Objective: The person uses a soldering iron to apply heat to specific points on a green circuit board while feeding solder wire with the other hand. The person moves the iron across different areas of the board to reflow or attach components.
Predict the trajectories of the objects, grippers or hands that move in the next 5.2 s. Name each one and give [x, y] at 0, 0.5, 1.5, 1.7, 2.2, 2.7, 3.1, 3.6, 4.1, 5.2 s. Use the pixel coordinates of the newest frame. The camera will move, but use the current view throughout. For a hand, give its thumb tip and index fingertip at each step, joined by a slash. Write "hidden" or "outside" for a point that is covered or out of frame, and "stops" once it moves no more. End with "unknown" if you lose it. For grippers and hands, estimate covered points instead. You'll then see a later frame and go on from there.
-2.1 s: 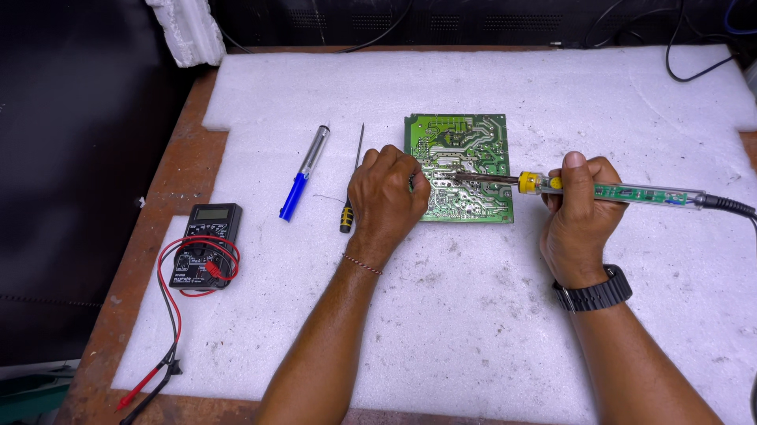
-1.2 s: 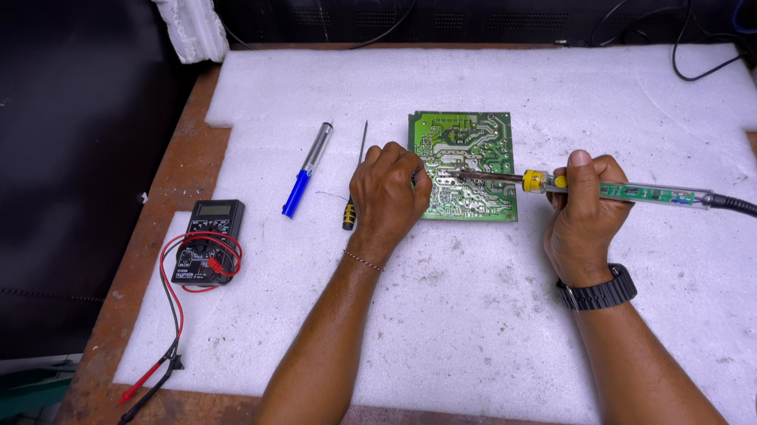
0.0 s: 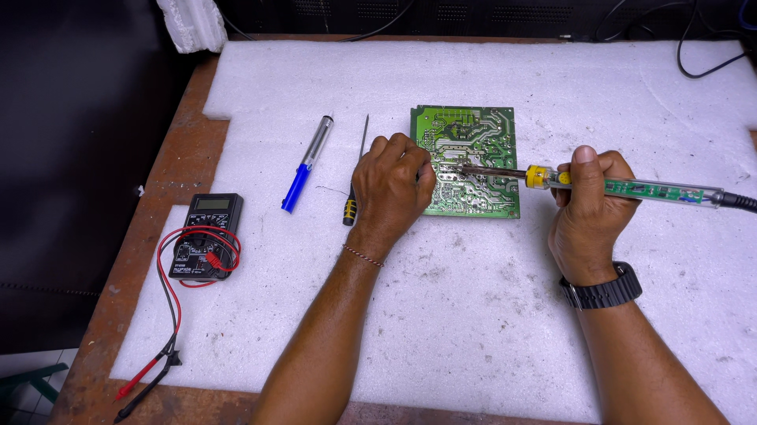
soldering iron with clear handle and yellow collar: [590, 184] [589, 186] [584, 190] [583, 190] [578, 193] [586, 179] [592, 176] [605, 170] [601, 170] [584, 184]
left hand: [426, 163]/[424, 163] [426, 165]/[423, 163] [424, 166]/[422, 164] [424, 166]/[420, 164] [425, 167]/[420, 167] [428, 162]/[424, 166] [426, 162]/[427, 162] [431, 158]/[425, 165] [423, 172]/[421, 175] [427, 178]/[424, 183]
right hand: [585, 149]/[581, 181] [586, 150]/[582, 183] [577, 156]/[573, 187] [577, 156]/[571, 187] [568, 159]/[561, 187] [578, 146]/[576, 176] [585, 143]/[582, 171] [611, 136]/[599, 160] [604, 136]/[597, 160] [575, 151]/[571, 181]

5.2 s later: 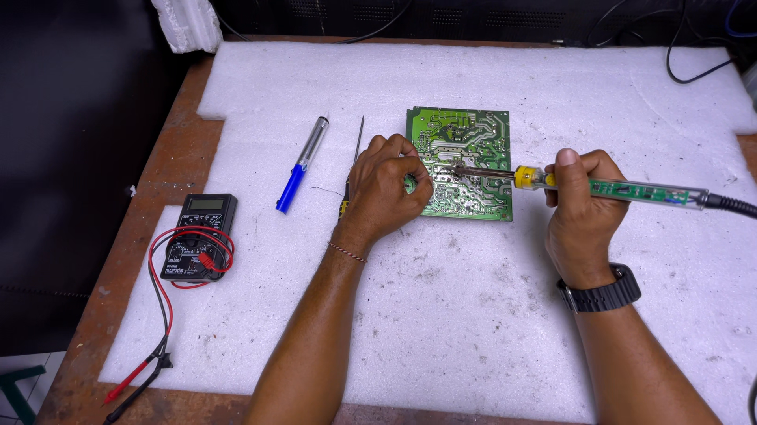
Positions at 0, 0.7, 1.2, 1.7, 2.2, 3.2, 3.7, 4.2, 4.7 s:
soldering iron with clear handle and yellow collar: [577, 185] [563, 197] [560, 199] [568, 193] [582, 182] [565, 193] [558, 197] [563, 191] [594, 177]
right hand: [568, 152]/[565, 183] [548, 162]/[545, 189] [543, 163]/[541, 190] [560, 156]/[556, 189] [575, 146]/[569, 179] [554, 155]/[550, 189] [544, 159]/[542, 189] [552, 152]/[549, 187] [594, 140]/[584, 172]

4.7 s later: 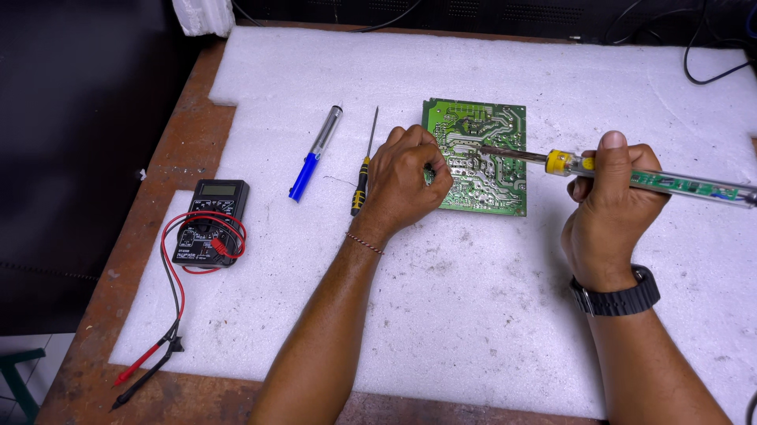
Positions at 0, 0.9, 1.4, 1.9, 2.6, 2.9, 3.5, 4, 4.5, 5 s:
soldering iron with clear handle and yellow collar: [614, 174] [599, 176] [601, 175] [604, 175] [593, 181] [592, 183] [589, 185] [591, 184] [608, 169] [602, 166]
left hand: [440, 170]/[433, 176] [438, 172]/[434, 177] [437, 170]/[431, 176] [440, 166]/[437, 173] [437, 171]/[433, 177] [438, 169]/[433, 176] [439, 171]/[433, 177] [439, 171]/[433, 178] [437, 158]/[435, 163] [434, 156]/[436, 158]
right hand: [616, 136]/[603, 168] [594, 138]/[583, 174] [595, 137]/[584, 175] [602, 137]/[589, 172] [584, 142]/[571, 180] [581, 144]/[571, 182] [579, 146]/[571, 184] [581, 145]/[571, 182] [607, 133]/[594, 161] [588, 136]/[601, 156]

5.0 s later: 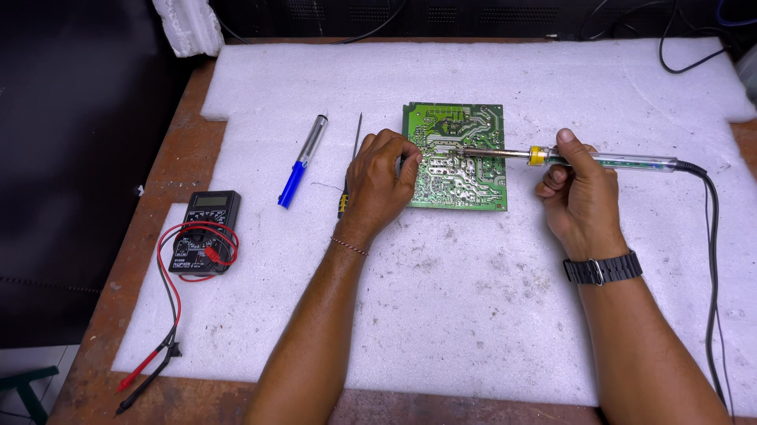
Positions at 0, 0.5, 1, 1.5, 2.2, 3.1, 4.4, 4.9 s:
soldering iron with clear handle and yellow collar: [575, 158] [575, 164] [579, 209] [580, 217] [566, 218] [550, 228] [556, 226] [555, 231]
short piece of solder wire: [427, 153] [431, 151] [429, 185] [421, 180] [422, 183] [423, 186] [431, 190] [428, 181]
left hand: [413, 157]/[416, 159] [418, 152]/[422, 154] [416, 187]/[421, 187] [411, 186]/[411, 184] [406, 189]/[407, 189] [411, 192]/[408, 193] [414, 195]/[414, 199] [411, 190]/[418, 180]
right hand: [559, 130]/[573, 149] [574, 136]/[559, 156] [573, 201]/[561, 193] [570, 213]/[571, 203] [553, 217]/[552, 201] [528, 230]/[531, 207] [543, 232]/[544, 207] [542, 238]/[542, 214]

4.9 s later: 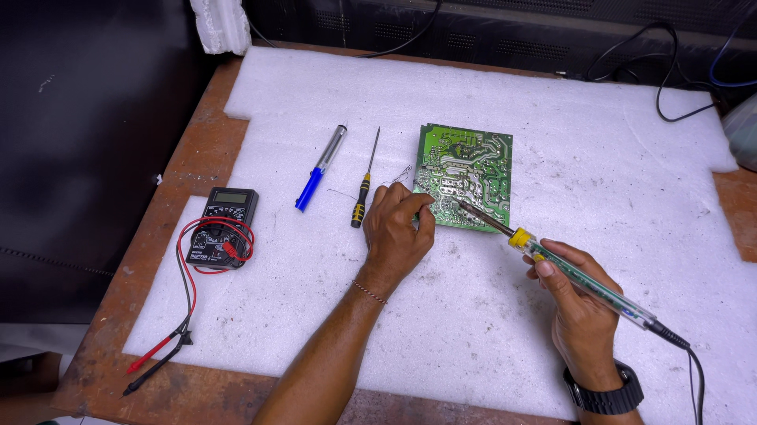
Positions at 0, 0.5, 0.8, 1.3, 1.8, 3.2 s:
short piece of solder wire: [440, 201] [475, 225] [506, 252] [513, 268] stops
left hand: [423, 207]/[431, 199] [463, 228]/[466, 224] [495, 257]/[497, 258] [505, 275]/[508, 278] [506, 273]/[503, 272] [501, 262]/[495, 268]
right hand: [541, 265]/[543, 242] [536, 263]/[548, 250] [518, 267]/[541, 250] [522, 267]/[547, 257] [526, 268]/[554, 254] [529, 270]/[556, 260]

